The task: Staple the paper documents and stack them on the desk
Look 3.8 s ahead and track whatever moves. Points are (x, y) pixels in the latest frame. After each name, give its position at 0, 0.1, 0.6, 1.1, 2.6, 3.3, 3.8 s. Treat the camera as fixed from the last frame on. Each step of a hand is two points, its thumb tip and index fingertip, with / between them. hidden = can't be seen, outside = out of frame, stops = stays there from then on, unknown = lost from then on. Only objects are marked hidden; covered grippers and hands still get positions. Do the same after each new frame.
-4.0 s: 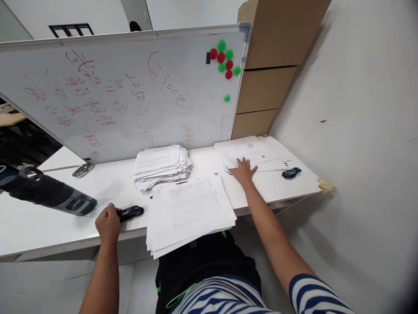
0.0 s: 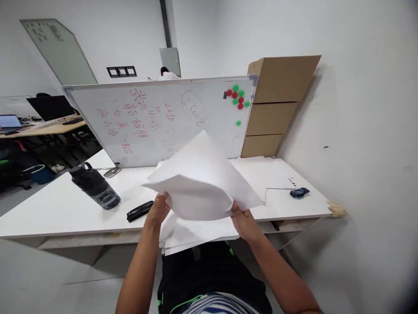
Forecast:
white paper document with blank back: (201, 181) (202, 185) (198, 191) (197, 194) (210, 215) (194, 222) (191, 222)
right hand: (231, 201)/(221, 190) (236, 198)/(228, 187) (235, 197)/(232, 193) (228, 200)/(226, 196) (243, 212)/(238, 211) (220, 211)/(217, 212) (215, 211)/(211, 212)

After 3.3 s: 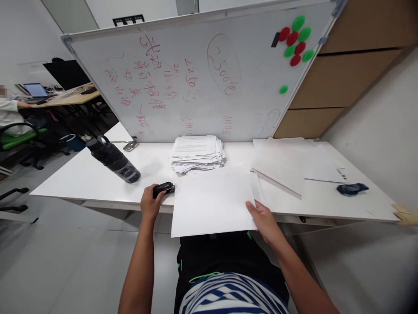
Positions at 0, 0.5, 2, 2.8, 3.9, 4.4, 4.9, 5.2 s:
white paper document with blank back: (212, 203) (209, 204) (208, 205) (214, 203) (222, 200) stops
printed document with seal and QR code: (280, 163) (280, 163) (280, 163) (280, 163) (280, 163) (287, 158) (292, 149) (286, 153)
left hand: (163, 190)/(159, 185) (164, 190)/(159, 185) (172, 169)/(167, 159) (160, 180)/(163, 181) (160, 182)/(162, 185) stops
right hand: (247, 201)/(240, 199) (241, 200)/(234, 199) (243, 205)/(238, 202) (253, 198)/(248, 195) (274, 192)/(279, 180) (311, 162)/(309, 156) (274, 159)/(270, 157) (263, 161)/(267, 158)

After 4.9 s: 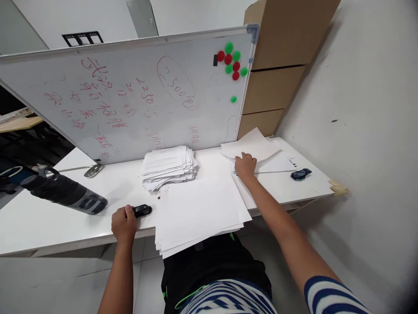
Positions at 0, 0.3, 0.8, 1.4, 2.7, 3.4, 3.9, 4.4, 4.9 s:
black stapler: (140, 211) (140, 211) (140, 210) (140, 210) (127, 223) stops
printed document with seal and QR code: (253, 149) (250, 153) (251, 153) (252, 152) (210, 194) (195, 187) (195, 192) (201, 210) (200, 214)
left hand: (128, 207)/(134, 209) (128, 207)/(133, 209) (128, 207)/(133, 208) (128, 207)/(133, 209) (172, 202)/(175, 195) (164, 198)/(158, 191) (168, 206)/(168, 199) (166, 212)/(166, 209) (169, 216)/(169, 212)
right hand: (239, 161)/(236, 160) (232, 164)/(235, 161) (233, 164)/(235, 161) (238, 163)/(236, 164) (254, 184)/(250, 183) (234, 180)/(236, 176) (230, 187)/(232, 183) (238, 197)/(234, 192) (236, 200)/(231, 196)

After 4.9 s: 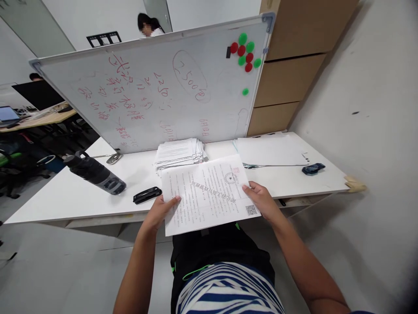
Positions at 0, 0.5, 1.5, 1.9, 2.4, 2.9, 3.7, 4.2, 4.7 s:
printed document with seal and QR code: (208, 194) (222, 190) (197, 193) (190, 193) (185, 196) (187, 197) (187, 197) (186, 198) (205, 194)
left hand: (179, 196)/(179, 194) (155, 193)/(148, 187) (151, 194)/(146, 190) (152, 195)/(146, 190) (154, 197)/(149, 191) (152, 175)/(153, 185) (154, 176)/(154, 186) (140, 188)/(144, 196) (139, 189)/(144, 195)
right hand: (242, 184)/(238, 183) (249, 185)/(246, 185) (221, 182)/(218, 180) (214, 183)/(211, 180) (205, 189)/(202, 185) (205, 185)/(203, 183) (206, 187)/(204, 181) (208, 186)/(204, 184) (229, 180)/(227, 178)

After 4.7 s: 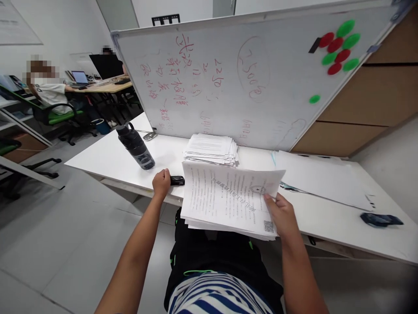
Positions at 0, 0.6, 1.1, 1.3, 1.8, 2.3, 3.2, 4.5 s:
printed document with seal and QR code: (321, 179) (321, 179) (321, 179) (321, 179) (321, 179) (321, 172) (318, 172) (269, 162)
right hand: (265, 195)/(261, 191) (263, 197)/(259, 193) (274, 194)/(276, 187) (287, 184)/(294, 177) (291, 180)/(288, 177) (295, 180)/(299, 177) (296, 180)/(296, 177) (288, 177)/(281, 172)

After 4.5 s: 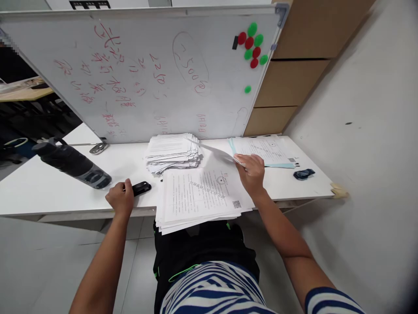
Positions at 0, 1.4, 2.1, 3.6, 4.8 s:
black stapler: (139, 188) (129, 194) (129, 194) (139, 189) (140, 192)
printed document with seal and QR code: (219, 153) (199, 179) (199, 178) (201, 197) (178, 201)
left hand: (128, 181)/(129, 187) (164, 184)/(162, 179) (168, 188)/(168, 183) (144, 189)/(139, 182) (137, 183)/(138, 183)
right hand: (238, 162)/(233, 159) (236, 173)/(236, 167) (232, 177)/(230, 173) (233, 188)/(230, 186) (207, 188)/(203, 186)

